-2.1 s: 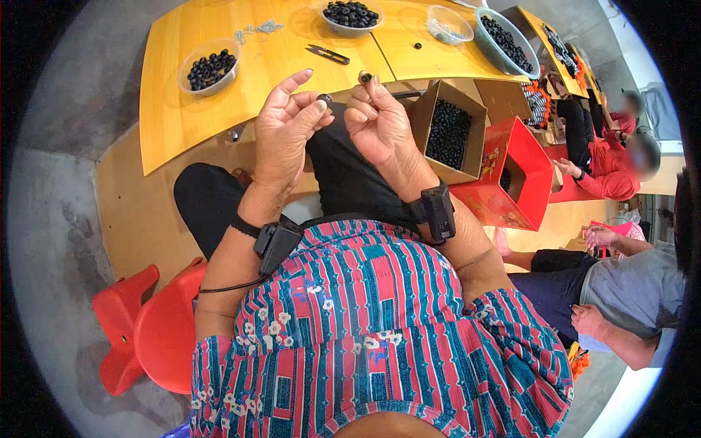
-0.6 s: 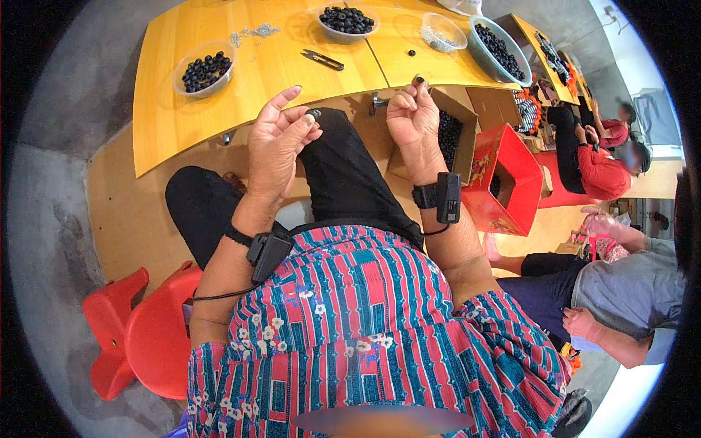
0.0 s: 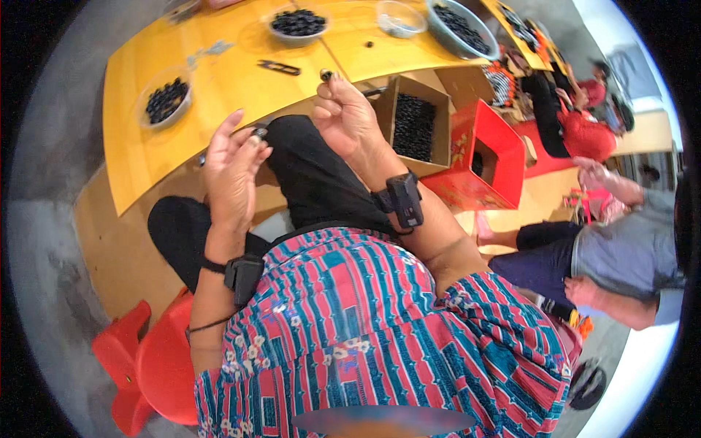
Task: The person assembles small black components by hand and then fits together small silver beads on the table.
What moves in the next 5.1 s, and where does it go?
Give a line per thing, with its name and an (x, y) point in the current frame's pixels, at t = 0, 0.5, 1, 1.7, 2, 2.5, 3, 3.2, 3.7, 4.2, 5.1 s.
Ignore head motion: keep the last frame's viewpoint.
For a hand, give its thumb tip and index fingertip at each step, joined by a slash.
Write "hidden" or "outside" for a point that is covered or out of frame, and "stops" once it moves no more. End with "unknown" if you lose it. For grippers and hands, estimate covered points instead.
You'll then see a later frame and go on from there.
small black plastic cap: (260, 131) (279, 131) (274, 129) (276, 134) (265, 134) (271, 137) (268, 133) (268, 132) (273, 135) stops
small black round insert: (326, 76) (377, 58) (372, 60) (335, 80) (358, 67) hidden hidden hidden hidden (283, 128) (277, 130)
left hand: (255, 138)/(243, 113) (274, 135)/(262, 110) (268, 136)/(257, 111) (269, 139)/(258, 114) (259, 140)/(247, 116) (263, 143)/(254, 119) (261, 138)/(252, 117) (259, 139)/(251, 117) (263, 141)/(257, 118) stops
right hand: (337, 74)/(335, 79) (384, 59)/(376, 60) (379, 60)/(373, 64) (343, 78)/(333, 80) (364, 66)/(359, 68) (558, 93)/(553, 88) (627, 137)/(621, 133) (625, 135)/(618, 131) (516, 64)/(515, 61) (289, 124)/(278, 123) (283, 127)/(274, 125)

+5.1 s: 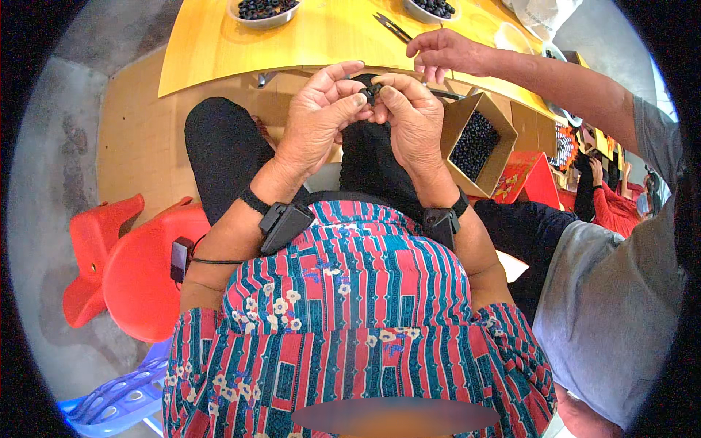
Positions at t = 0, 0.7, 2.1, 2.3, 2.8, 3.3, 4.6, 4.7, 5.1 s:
small black plastic cap: (366, 94) (300, 42) hidden (329, 88) stops
small black round insert: (376, 89) (307, 34) (339, 82) (339, 81) (337, 86) stops
left hand: (362, 96)/(360, 68) (295, 44)/(266, 21) unknown
right hand: (383, 89)/(374, 83) (312, 32)/(305, 37) (344, 81)/(336, 75) (344, 82)/(337, 77) (343, 88)/(338, 83) (340, 87)/(331, 83) (343, 85)/(337, 77) stops

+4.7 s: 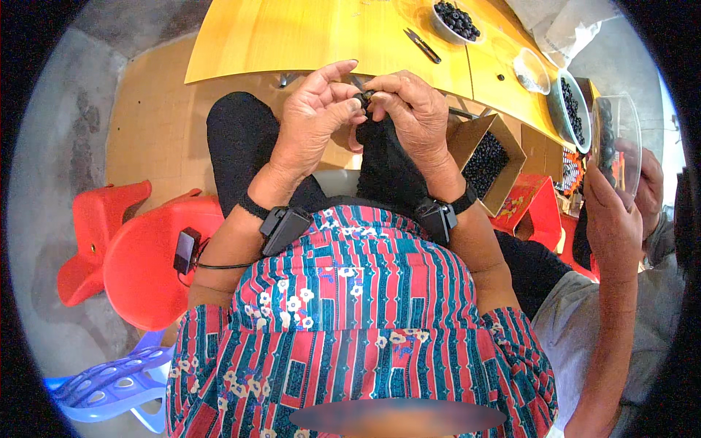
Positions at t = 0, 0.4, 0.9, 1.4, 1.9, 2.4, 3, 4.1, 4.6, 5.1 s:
right hand: (374, 93)/(370, 87) (374, 96)/(371, 89) (372, 102)/(370, 95) (378, 102)/(369, 92) (381, 101)/(358, 83) (378, 102)/(357, 80) (372, 104)/(365, 98) (369, 102)/(368, 96) (371, 105)/(363, 93) (368, 101)/(357, 80)

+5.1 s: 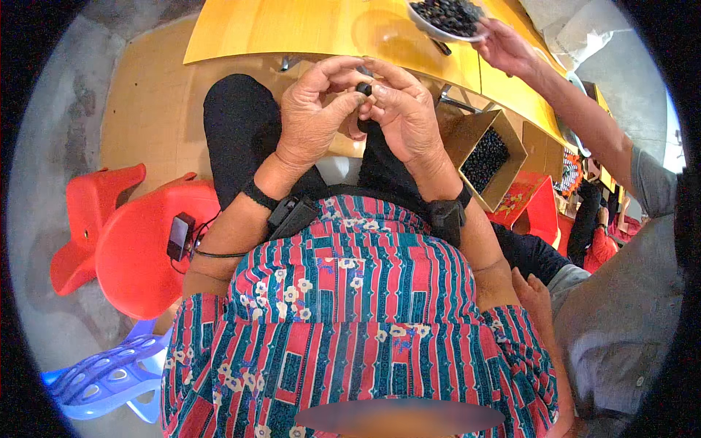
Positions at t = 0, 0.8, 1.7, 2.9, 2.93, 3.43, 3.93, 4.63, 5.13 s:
small black plastic cap: (363, 89) (356, 104) (355, 85) (362, 90) (362, 90) (361, 94) (363, 94) (357, 92) (355, 90)
left hand: (359, 95)/(359, 59) (365, 106)/(366, 96) (355, 87)/(365, 80) (357, 91)/(361, 90) (358, 91)/(361, 90) (359, 97)/(364, 96) (360, 99)/(365, 96) (355, 96)/(358, 90) (354, 96)/(357, 87)
right hand: (378, 87)/(367, 64) (359, 112)/(356, 85) (358, 95)/(361, 61) (376, 90)/(372, 88) (375, 90)/(373, 88) (373, 99)/(377, 94) (376, 96)/(376, 92) (369, 97)/(373, 92) (369, 92)/(364, 89)

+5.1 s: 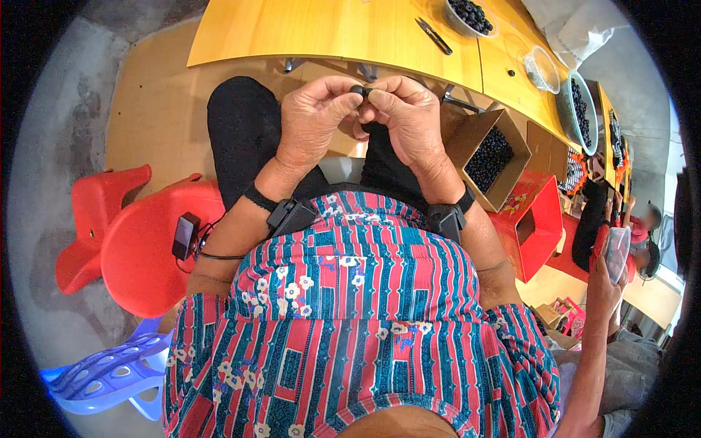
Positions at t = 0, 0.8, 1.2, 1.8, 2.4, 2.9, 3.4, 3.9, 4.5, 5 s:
right hand: (372, 92)/(366, 90) (372, 91)/(375, 83) (372, 90)/(376, 84) (379, 89)/(380, 85) (375, 88)/(371, 84) (380, 90)/(380, 88) (381, 93)/(382, 89) (380, 94)/(384, 90) (377, 93)/(380, 87) (381, 87)/(372, 76)

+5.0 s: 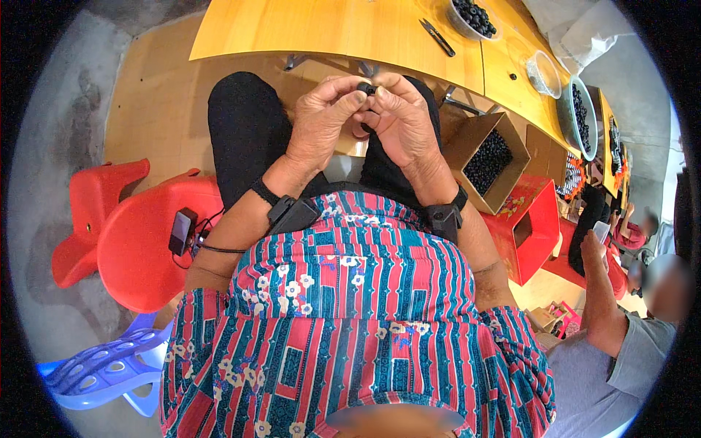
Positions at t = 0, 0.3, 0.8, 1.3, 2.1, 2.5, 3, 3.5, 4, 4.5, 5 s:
small black plastic cap: (364, 88) (364, 86) (364, 89) (361, 91) (362, 95) (364, 101) (368, 104) (364, 94) (362, 88) hidden hidden
left hand: (360, 94)/(365, 83) (364, 94)/(365, 83) (362, 95)/(362, 82) (359, 101)/(359, 87) (362, 106)/(364, 87) (371, 114)/(374, 86) (376, 112)/(381, 94) (364, 104)/(366, 88) (359, 98)/(357, 98) (348, 108)/(350, 97) (316, 114)/(321, 106)
right hand: (383, 91)/(374, 80) (382, 89)/(366, 69) (383, 88)/(371, 67) (379, 89)/(364, 72) (372, 96)/(371, 78) (363, 110)/(367, 81) (367, 112)/(369, 91) (374, 97)/(367, 86) (372, 91)/(357, 84) (442, 40)/(434, 42) (469, 41)/(469, 38)

